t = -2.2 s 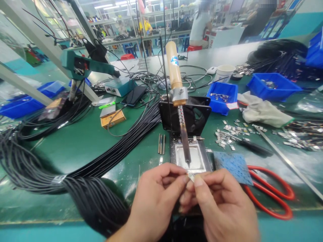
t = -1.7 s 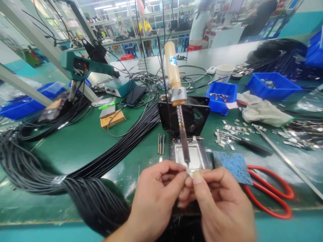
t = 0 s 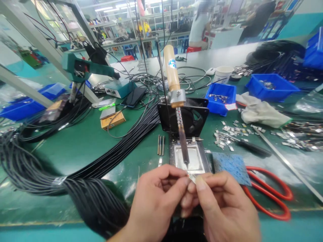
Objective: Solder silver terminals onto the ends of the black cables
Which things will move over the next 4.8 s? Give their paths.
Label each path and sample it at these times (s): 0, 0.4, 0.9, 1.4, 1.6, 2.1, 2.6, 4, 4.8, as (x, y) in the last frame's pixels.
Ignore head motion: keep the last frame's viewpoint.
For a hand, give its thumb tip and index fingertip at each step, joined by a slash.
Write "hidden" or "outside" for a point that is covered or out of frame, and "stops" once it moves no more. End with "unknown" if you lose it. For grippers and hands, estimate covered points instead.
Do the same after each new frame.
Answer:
black cable end with silver terminal: (192, 177) (197, 191) (196, 195) (201, 209) (200, 219) (201, 227) (200, 228) (198, 218) (200, 228)
left hand: (193, 177)/(192, 183) (192, 202)/(196, 194) (187, 206)/(194, 202) (199, 216)/(200, 221) (202, 223)/(202, 230) (204, 228)/(204, 235) (204, 226)/(203, 234) (200, 222)/(199, 233) (203, 227)/(205, 241)
right hand: (198, 177)/(201, 190) (199, 186)/(205, 192) (198, 186)/(204, 196) (221, 204)/(221, 203) (233, 226)/(209, 213) outside/(211, 227) outside/(211, 232) (203, 223)/(202, 228) (221, 235)/(203, 234)

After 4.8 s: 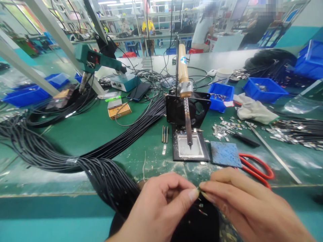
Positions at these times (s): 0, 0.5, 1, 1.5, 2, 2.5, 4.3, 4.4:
black cable end with silver terminal: (198, 190) (200, 193) (204, 199) (202, 195) (201, 195) (200, 193) (192, 158) (192, 157)
left hand: (201, 188)/(203, 199) (205, 193)/(205, 205) (206, 197)/(207, 209) (206, 195)/(205, 207) (203, 194)/(207, 204) (203, 190)/(205, 204) (191, 155)/(189, 168) (191, 155)/(189, 168)
right hand: (215, 195)/(201, 194) (228, 210)/(204, 199) (244, 225)/(215, 219) (209, 194)/(205, 204) (204, 193)/(204, 210) (205, 190)/(205, 209) unknown

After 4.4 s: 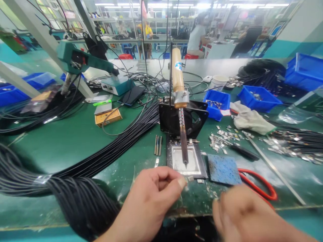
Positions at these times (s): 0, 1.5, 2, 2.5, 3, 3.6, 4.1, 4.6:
black cable end with silver terminal: (189, 179) (187, 174) (187, 173) (187, 173) (187, 173) (188, 171) stops
left hand: (188, 177)/(185, 192) (185, 171)/(184, 184) (185, 170)/(184, 183) (186, 171)/(185, 184) (185, 171)/(184, 184) (185, 169)/(185, 182) stops

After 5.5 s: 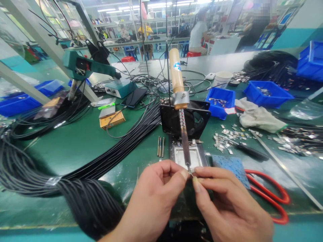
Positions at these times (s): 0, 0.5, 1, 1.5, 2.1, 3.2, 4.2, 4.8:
black cable end with silver terminal: (191, 171) (190, 174) (200, 203) outside outside outside outside outside
short piece of solder wire: (193, 175) (193, 178) (216, 197) hidden hidden hidden hidden hidden
left hand: (188, 170)/(188, 183) (187, 170)/(188, 185) (203, 208)/(201, 212) outside outside outside outside outside
right hand: (199, 184)/(197, 185) (200, 187)/(200, 189) (226, 212)/(227, 217) outside unknown

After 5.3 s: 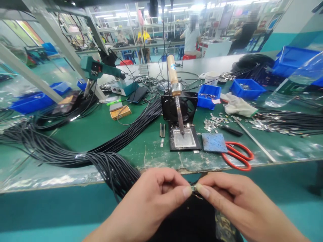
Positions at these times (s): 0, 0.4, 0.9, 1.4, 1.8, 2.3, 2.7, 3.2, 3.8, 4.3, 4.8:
left hand: (195, 186)/(192, 200) (195, 186)/(192, 199) (195, 186)/(192, 200) (195, 183)/(192, 197) (194, 183)/(189, 201) (193, 186)/(189, 204) (194, 190)/(195, 199) (193, 191)/(195, 200) (194, 193)/(197, 203) (194, 190)/(195, 201) (193, 188)/(193, 201)
right hand: (198, 187)/(198, 203) (198, 188)/(195, 200) (199, 188)/(194, 198) (212, 193)/(193, 189) (218, 202)/(194, 191) (218, 201)/(196, 194) (208, 194)/(195, 196) (207, 196)/(202, 207) (208, 200)/(196, 202) (200, 187)/(196, 194) (197, 188)/(197, 198)

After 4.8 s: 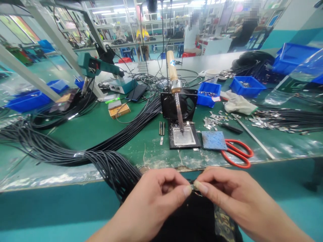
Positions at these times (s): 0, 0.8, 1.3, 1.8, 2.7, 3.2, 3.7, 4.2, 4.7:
black cable end with silver terminal: (193, 187) (187, 182) (183, 180) (185, 184) (186, 182) (186, 182) (186, 178) (188, 180) (188, 186)
red-handled scissors: (232, 149) (232, 150) (226, 166) (215, 196) (211, 192) (211, 191) (234, 145) (230, 140) (230, 140)
left hand: (193, 186)/(193, 199) (186, 182)/(190, 176) (180, 175)/(186, 179) (183, 176)/(191, 182) (186, 177)/(193, 183) (187, 178)/(194, 185) (183, 176)/(188, 175) (188, 179)/(183, 189) (192, 184)/(185, 193)
right hand: (197, 186)/(197, 196) (237, 152)/(235, 149) unknown

